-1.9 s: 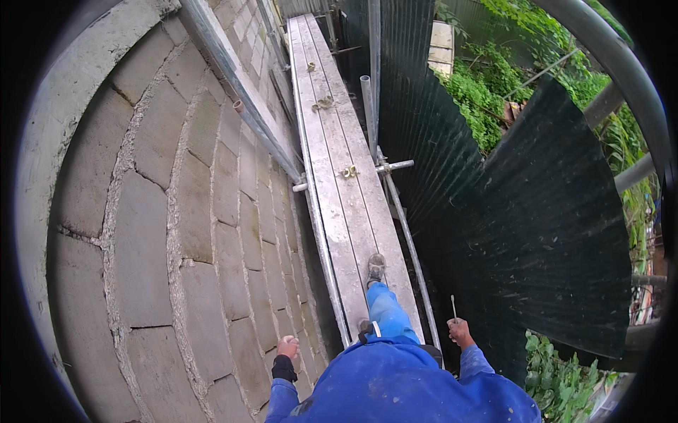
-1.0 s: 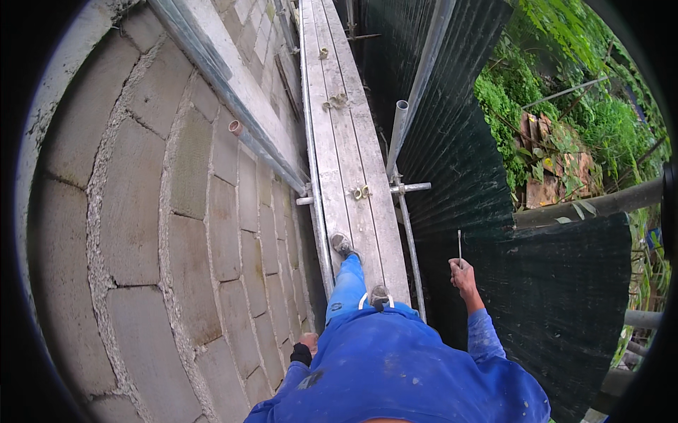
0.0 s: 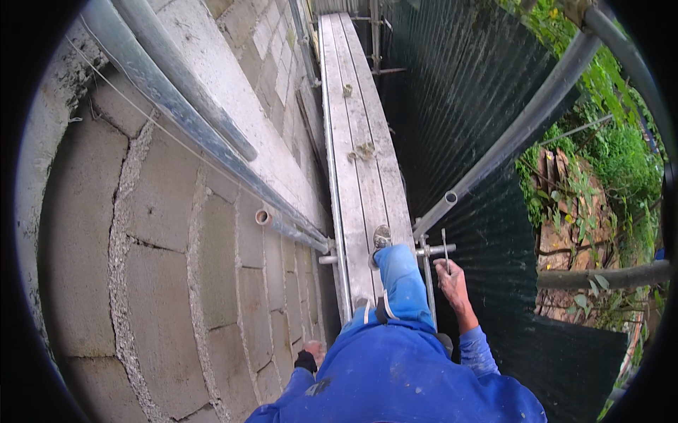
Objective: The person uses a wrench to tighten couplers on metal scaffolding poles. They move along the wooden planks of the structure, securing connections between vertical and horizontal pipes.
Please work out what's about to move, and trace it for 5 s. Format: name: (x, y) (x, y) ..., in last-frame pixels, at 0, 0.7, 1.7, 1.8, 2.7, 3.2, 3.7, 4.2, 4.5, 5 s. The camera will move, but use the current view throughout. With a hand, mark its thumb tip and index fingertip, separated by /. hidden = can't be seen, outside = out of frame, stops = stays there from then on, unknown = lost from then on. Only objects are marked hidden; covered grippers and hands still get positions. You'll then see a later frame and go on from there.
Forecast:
metal wrench: (445, 252) (438, 125) (421, 88) (405, 94) (394, 66) (390, 34) hidden hidden hidden hidden
left hand: (321, 349)/(320, 350) (333, 208)/(335, 210) (325, 180)/(327, 182) (325, 172)/(326, 174) (316, 75)/(313, 80) (323, 58)/(321, 62) (340, 4)/(340, 5) outside outside outside
right hand: (438, 265)/(435, 264) (432, 134)/(431, 136) (416, 94)/(414, 99) (402, 98)/(402, 103) (391, 70)/(392, 73) (386, 35)/(387, 38) (383, 7)/(381, 8) outside outside outside

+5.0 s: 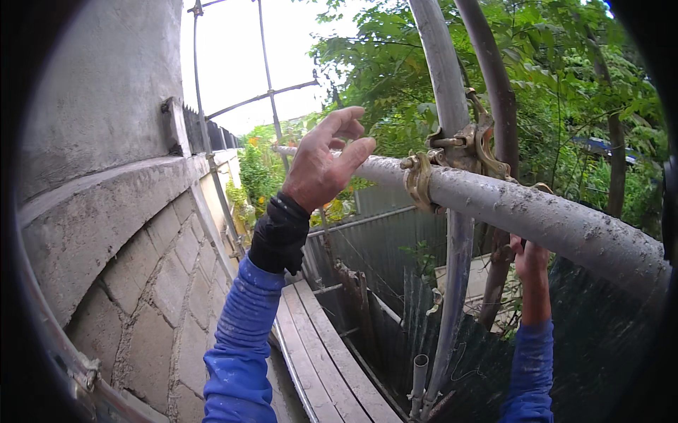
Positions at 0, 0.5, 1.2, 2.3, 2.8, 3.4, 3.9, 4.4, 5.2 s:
metal wrench: hidden (514, 245) (528, 167) (550, 143) (536, 188) outside outside outside outside
brass-colored scaffold coupler with open jaw: (470, 145) (472, 145) (485, 141) outside outside outside outside outside outside
left hand: (366, 144)/(359, 113) (433, 146)/(447, 129) (444, 147)/(445, 145) outside outside outside outside outside outside
right hand: (535, 212)/(526, 203) (531, 217)/(516, 201) (486, 152)/(488, 137) (524, 136)/(530, 141) (497, 154)/(508, 160) outside outside outside outside

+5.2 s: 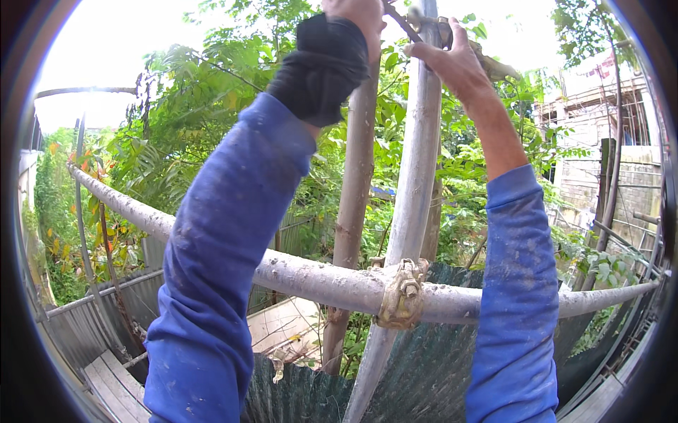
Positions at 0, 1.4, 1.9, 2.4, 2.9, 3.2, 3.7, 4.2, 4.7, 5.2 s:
metal wrench: (398, 19) hidden hidden hidden hidden hidden outside outside hidden hidden
brass-colored scaffold coupler with open jaw: (453, 40) (465, 51) (468, 52) (467, 52) (462, 50) (484, 48) (459, 37) (451, 31) (457, 43) (442, 25)
left hand: outside (407, 17)/(406, 17) (413, 18)/(408, 17) (409, 20)/(404, 18) (405, 22)/(406, 20) (434, 21)/(427, 23) (426, 27)/(420, 24) (421, 22)/(413, 16) (411, 11)/(401, 6) outside
right hand: (408, 47)/(454, 26) (416, 56)/(462, 21) (418, 57)/(463, 21) (418, 58)/(460, 23) (413, 56)/(457, 22) (426, 60)/(460, 21) (424, 54)/(459, 19) (419, 44)/(451, 16) (398, 39)/(443, 9) (381, 43)/(415, 22)

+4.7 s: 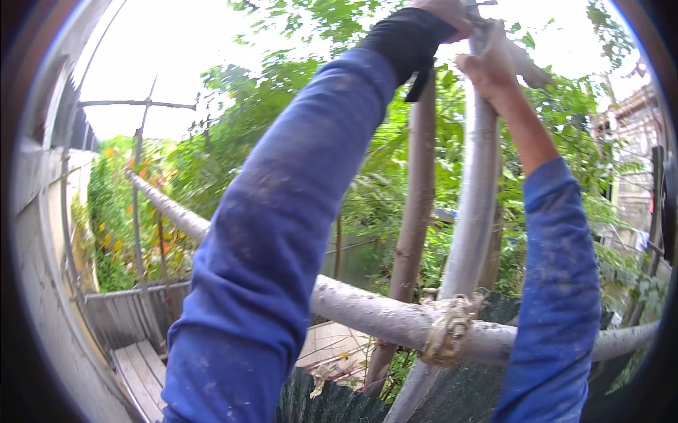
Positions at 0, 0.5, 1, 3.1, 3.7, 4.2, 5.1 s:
metal wrench: hidden hidden hidden hidden (423, 74) (417, 88) (402, 47)
brass-colored scaffold coupler with open jaw: (513, 51) (494, 32) (484, 41) (530, 54) (520, 51) (520, 48) (515, 44)
left hand: (460, 20)/(449, 16) (422, 7)/outside (420, 11)/(425, 2) (458, 14)/(450, 15) (426, 85)/(413, 96) (413, 98)/(408, 94) (415, 48)/(405, 43)
right hand: (454, 52)/(491, 15) (437, 57)/(467, 31) (445, 63)/(493, 15) (465, 50)/(512, 14) (464, 55)/(516, 17) (458, 48)/(510, 14) (460, 54)/(507, 14)

